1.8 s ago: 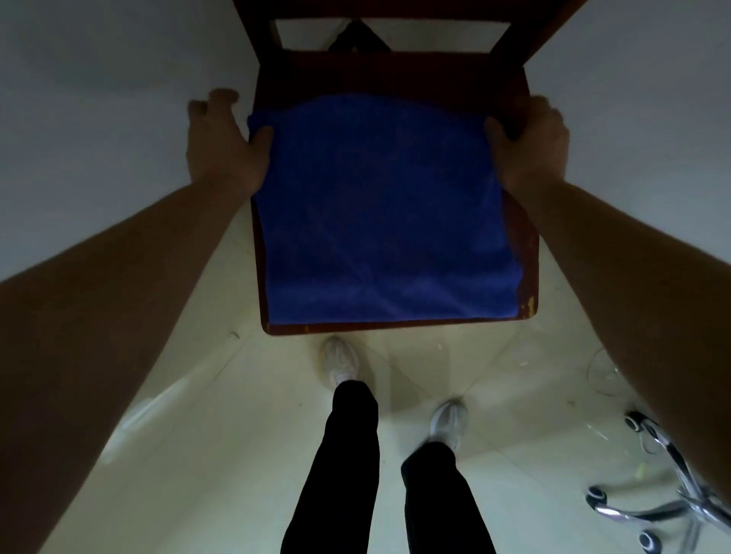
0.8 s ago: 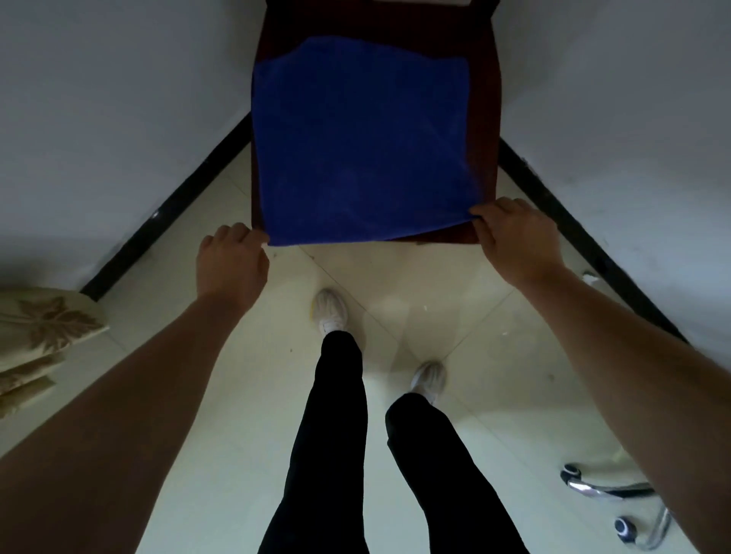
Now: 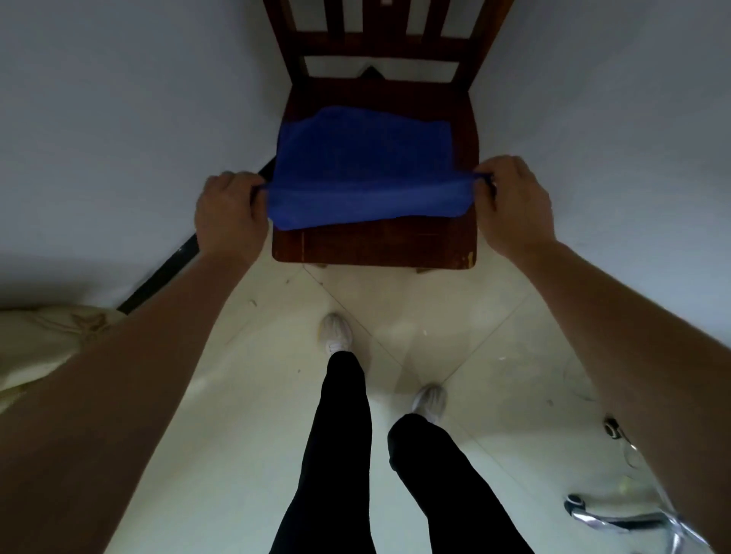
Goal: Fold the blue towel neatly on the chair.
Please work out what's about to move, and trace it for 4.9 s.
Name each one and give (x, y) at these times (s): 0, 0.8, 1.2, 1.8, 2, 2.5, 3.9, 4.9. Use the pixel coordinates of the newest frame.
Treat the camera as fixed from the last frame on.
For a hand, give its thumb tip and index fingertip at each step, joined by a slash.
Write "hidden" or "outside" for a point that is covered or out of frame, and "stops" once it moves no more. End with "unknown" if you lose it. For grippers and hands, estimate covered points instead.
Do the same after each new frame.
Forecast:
blue towel: (368, 171) (379, 129) (362, 136) (368, 202) (369, 213) (374, 215) (385, 185) (347, 199)
left hand: (256, 190)/(256, 185) outside (247, 34)/(256, 41) (295, 259)/(295, 252) (296, 274)/(299, 266) (300, 200)/(298, 166) (375, 210)/(362, 185) (328, 197)/(328, 155)
right hand: (483, 179)/(483, 172) outside (483, 36)/(481, 28) (473, 232)/(474, 226) (472, 247)/(473, 245) (440, 192)/(435, 153) (452, 181)/(462, 176) (383, 217)/(386, 202)

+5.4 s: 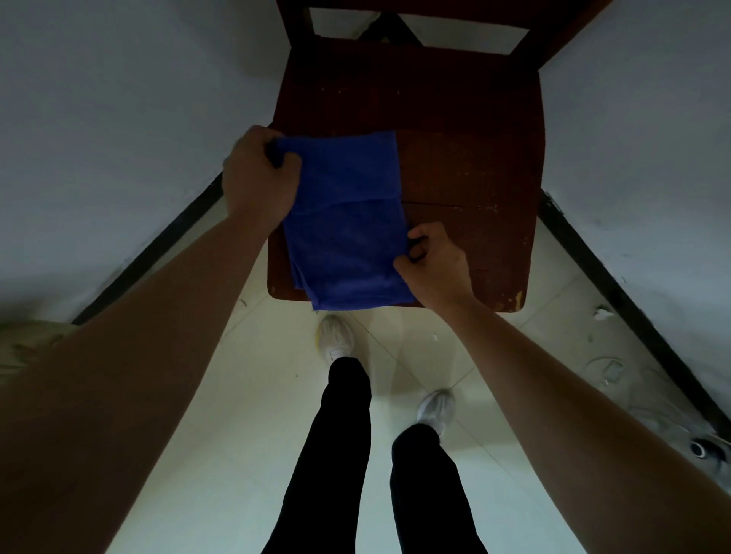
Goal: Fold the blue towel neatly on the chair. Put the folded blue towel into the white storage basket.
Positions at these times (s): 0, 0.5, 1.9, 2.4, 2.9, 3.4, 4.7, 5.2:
blue towel: (348, 220) (343, 222) (365, 227) (370, 256) (362, 255) (369, 252) hidden hidden
left hand: (286, 153)/(280, 140) (309, 206)/(290, 218) (306, 221)/(302, 207) (317, 221)/(309, 218) (299, 267)/(296, 276) (349, 233)/(312, 239) unknown
right hand: (401, 258)/(411, 237) (389, 196)/(402, 186) (428, 229)/(424, 203) (440, 235)/(438, 224) (408, 238)/(425, 231) (408, 235)/(420, 246) unknown

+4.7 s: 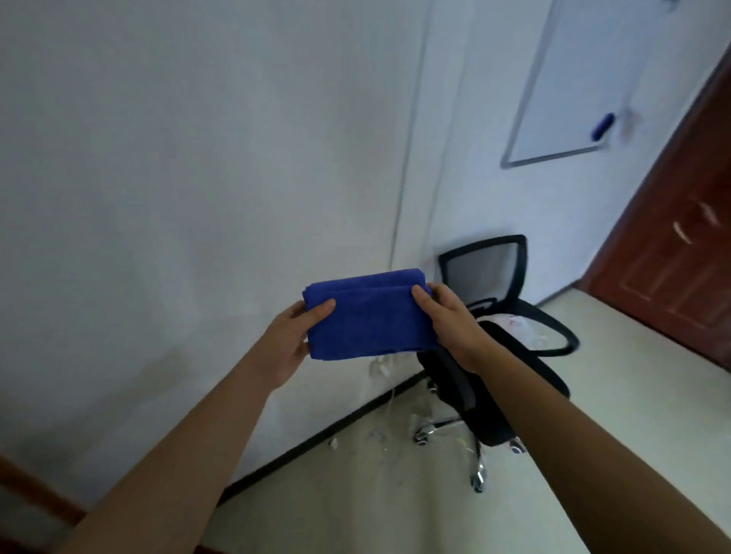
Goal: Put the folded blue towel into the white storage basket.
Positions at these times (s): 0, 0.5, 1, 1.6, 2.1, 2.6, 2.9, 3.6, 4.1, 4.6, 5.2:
blue towel: (370, 315) outside outside outside outside outside outside outside outside outside outside
left hand: (334, 305)/(338, 299) outside outside outside outside outside outside outside outside outside outside
right hand: (413, 286)/(409, 292) outside outside outside outside outside outside outside outside outside outside

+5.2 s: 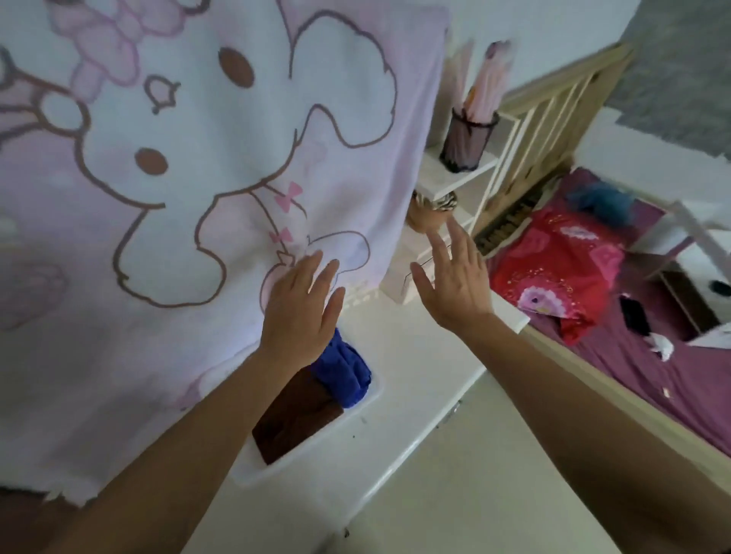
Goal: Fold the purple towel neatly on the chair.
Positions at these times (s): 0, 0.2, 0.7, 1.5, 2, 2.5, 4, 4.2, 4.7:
left hand: (337, 290)/(332, 264) (460, 234)/(446, 180) outside unknown
right hand: (416, 265)/(431, 230) (571, 243)/(599, 196) outside unknown

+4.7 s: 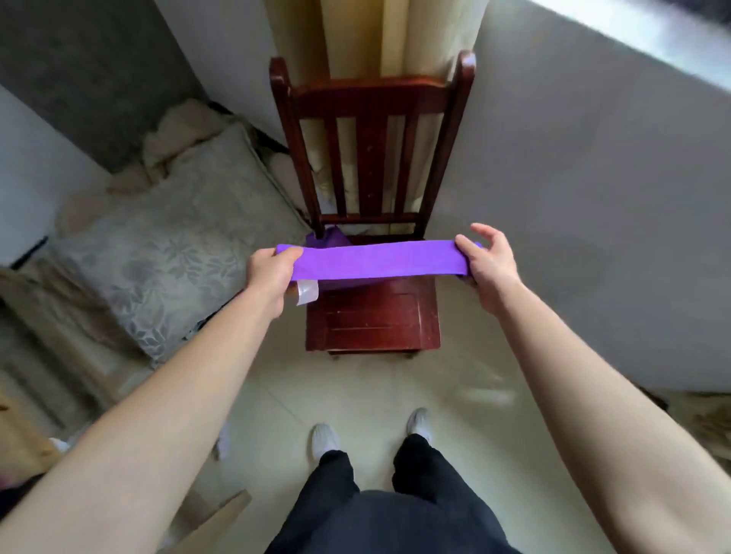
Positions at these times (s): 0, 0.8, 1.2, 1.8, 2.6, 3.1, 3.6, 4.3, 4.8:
purple towel: (375, 262) (376, 214) (393, 220) (354, 200) (354, 243) (369, 381) (381, 380) (366, 314) (367, 316)
left hand: (302, 251)/(300, 254) (272, 125)/(226, 74) (176, 65)/(190, 59) outside (201, 222)/(207, 220) (281, 428)/(286, 425) (301, 417)/(303, 417) (307, 292)/(309, 294) (311, 295)/(313, 289)
right hand: (454, 236)/(469, 227) (555, 100)/(536, 39) outside/(595, 0) outside (550, 220)/(515, 204) (491, 414)/(469, 406) (486, 403)/(468, 399) (418, 283)/(416, 284) (413, 284)/(413, 277)

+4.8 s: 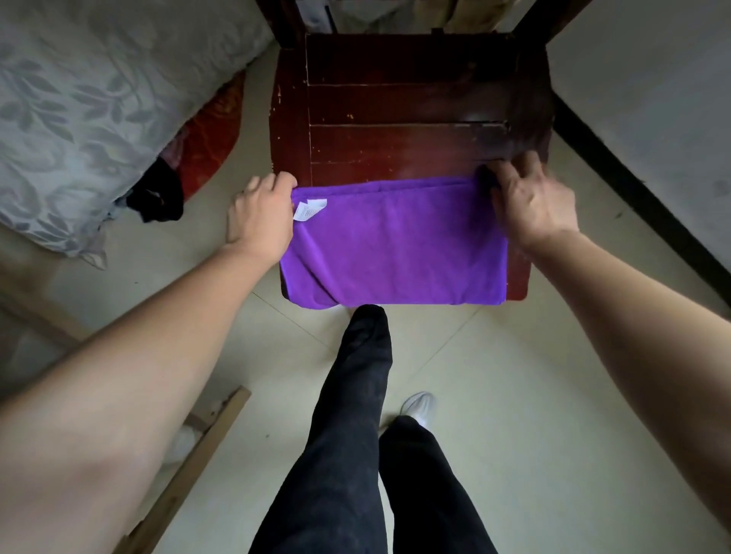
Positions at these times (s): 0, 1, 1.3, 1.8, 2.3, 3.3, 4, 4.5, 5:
purple towel: (395, 243) (480, 200) (459, 173) (403, 265) (399, 223) (387, 173) (424, 203) (360, 205) (352, 211)
left hand: (284, 204)/(286, 189) outside (195, 267)/(178, 244) (303, 369)/(309, 361) (281, 213)/(276, 199) (386, 215)/(382, 144) (417, 252)/(419, 167) (255, 193)/(283, 202) (289, 192)/(296, 200)
right hand: (498, 186)/(498, 167) outside outside (522, 360)/(513, 346) (530, 184)/(523, 183) (470, 163)/(493, 172) (517, 210)/(519, 188) (356, 206)/(369, 145) (410, 222)/(401, 195)

